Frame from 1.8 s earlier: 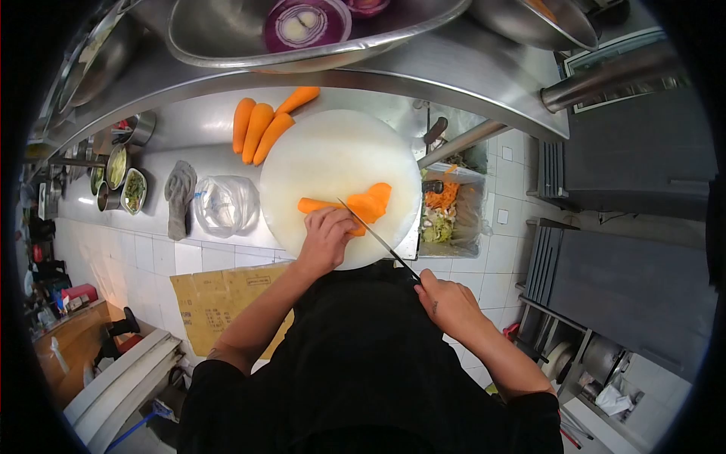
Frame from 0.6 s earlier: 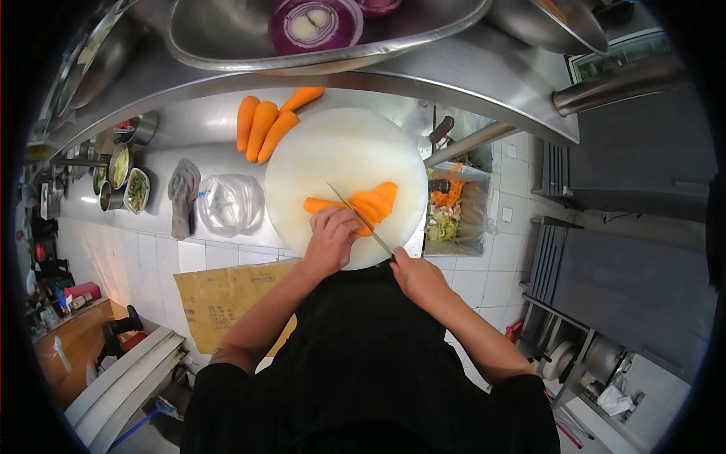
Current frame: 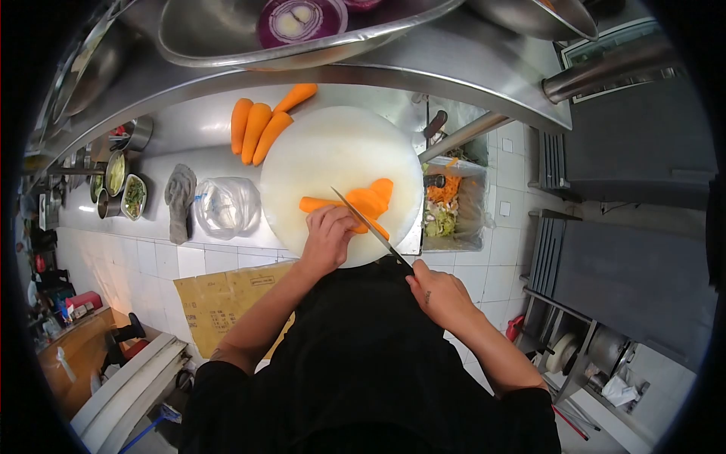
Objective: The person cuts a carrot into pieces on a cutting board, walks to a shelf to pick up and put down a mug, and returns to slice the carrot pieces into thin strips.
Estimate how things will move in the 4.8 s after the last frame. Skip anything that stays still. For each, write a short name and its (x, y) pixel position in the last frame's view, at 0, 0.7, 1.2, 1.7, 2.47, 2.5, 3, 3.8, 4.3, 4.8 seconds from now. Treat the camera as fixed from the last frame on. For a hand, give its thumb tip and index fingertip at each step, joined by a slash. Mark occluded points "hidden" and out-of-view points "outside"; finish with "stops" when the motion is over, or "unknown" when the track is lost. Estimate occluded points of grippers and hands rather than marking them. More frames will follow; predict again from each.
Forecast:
kitchen knife with red and black handle: (375, 232) (373, 229) (381, 240) (365, 222) (380, 242) (381, 243) (361, 225) (362, 225) (373, 238) (373, 238)
right hand: (409, 280)/(421, 276) (406, 277)/(416, 272) (414, 285)/(425, 283) (393, 262)/(400, 254) (414, 289)/(425, 284) (415, 290)/(426, 285) (387, 263)/(395, 258) (390, 264)/(395, 259) (412, 288)/(418, 283) (409, 284)/(416, 280)

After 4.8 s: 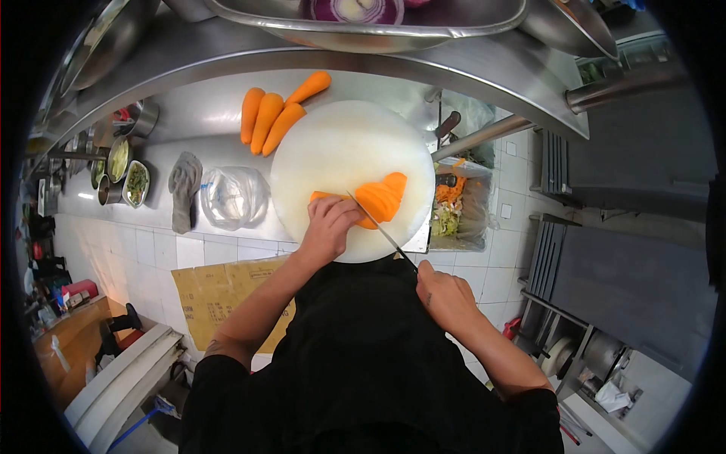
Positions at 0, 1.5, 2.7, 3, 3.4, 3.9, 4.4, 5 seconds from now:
kitchen knife with red and black handle: (386, 234) (361, 211) (366, 218) (367, 214) (378, 231) (360, 212) (361, 212) (374, 228)
right hand: (420, 281)/(427, 277) (388, 254)/(394, 247) (394, 261)/(400, 258) (393, 254)/(400, 249) (411, 281)/(418, 276) (385, 254)/(391, 249) (385, 255)/(391, 250) (406, 277)/(413, 272)

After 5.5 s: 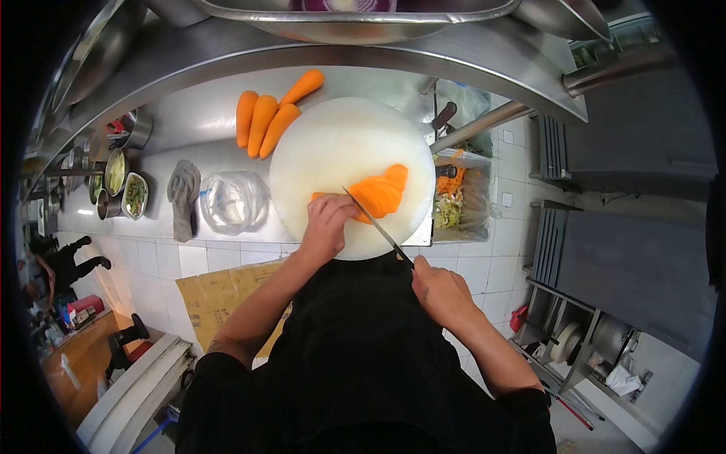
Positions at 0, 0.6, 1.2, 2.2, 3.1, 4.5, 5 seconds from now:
kitchen knife with red and black handle: (381, 229) (365, 211) (378, 227) (366, 213) (386, 240) (361, 217) (369, 225)
right hand: (417, 279)/(422, 271) (395, 250)/(402, 246) (415, 275)/(420, 268) (392, 254)/(400, 249) (420, 290)/(431, 286) (390, 257)/(397, 253) (402, 272)/(413, 267)

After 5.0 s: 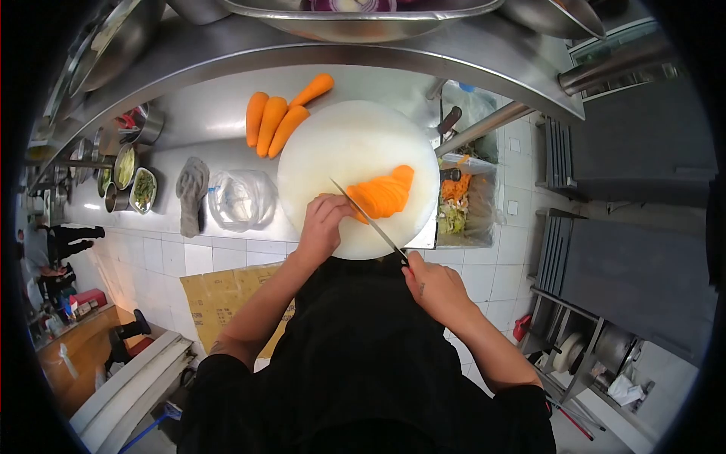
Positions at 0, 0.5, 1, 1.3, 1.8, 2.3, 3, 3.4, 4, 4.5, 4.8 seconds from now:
kitchen knife with red and black handle: (373, 224) (368, 222) (367, 217) (377, 232) (366, 218) (373, 228) (364, 215) (366, 221) (365, 223) (359, 217) (370, 229)
left hand: (337, 218)/(349, 211) (334, 221)/(349, 211) (330, 221)/(347, 211) (330, 221)/(348, 211) (328, 221)/(346, 211) (327, 218)/(344, 211) stops
right hand: (405, 271)/(415, 267) (395, 264)/(404, 260) (397, 260)/(407, 256) (410, 278)/(420, 275) (393, 257)/(401, 251) (406, 274)/(415, 269) (391, 257)/(399, 251) (397, 267)/(409, 263) (393, 265)/(402, 257) (392, 260)/(402, 257) (405, 274)/(416, 269)

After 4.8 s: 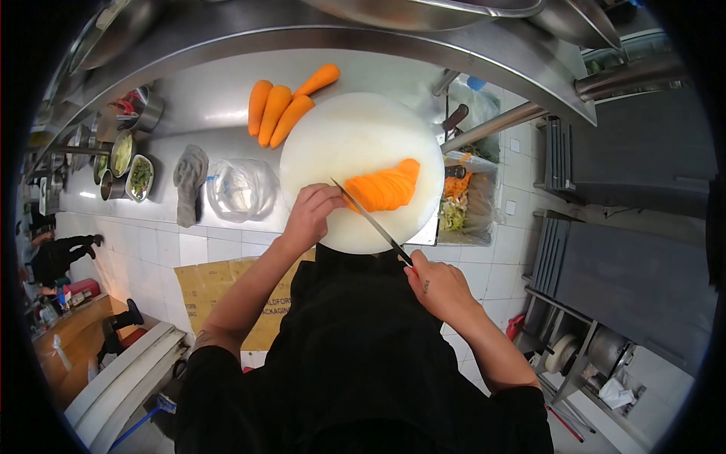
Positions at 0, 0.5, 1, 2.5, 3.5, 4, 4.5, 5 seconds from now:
kitchen knife with red and black handle: (374, 224) (381, 208) (375, 227) (364, 218) (371, 225) (362, 213) (358, 211) (368, 225)
right hand: (408, 270)/(419, 266) (409, 257)/(420, 254) (408, 273)/(418, 269) (397, 261)/(405, 257) (406, 272)/(417, 269) (387, 248)/(395, 244) (385, 256)/(396, 252) (404, 271)/(414, 265)

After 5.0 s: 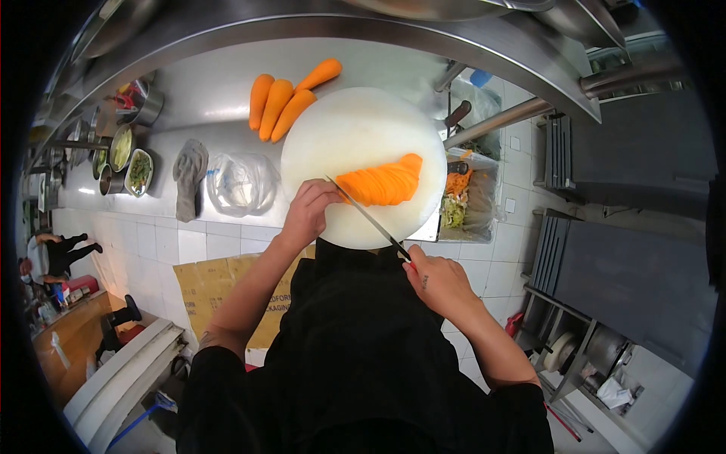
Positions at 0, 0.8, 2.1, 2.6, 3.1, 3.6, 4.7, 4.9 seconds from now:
kitchen knife with red and black handle: (371, 219) (358, 208) (367, 218) (361, 212) (370, 220) (365, 219) (360, 217) (360, 216)
right hand: (407, 266)/(416, 260) (389, 251)/(399, 247) (398, 264)/(408, 258) (392, 253)/(402, 250) (403, 268)/(413, 265) (398, 267)/(407, 262) (388, 256)/(396, 251) (388, 256)/(397, 250)

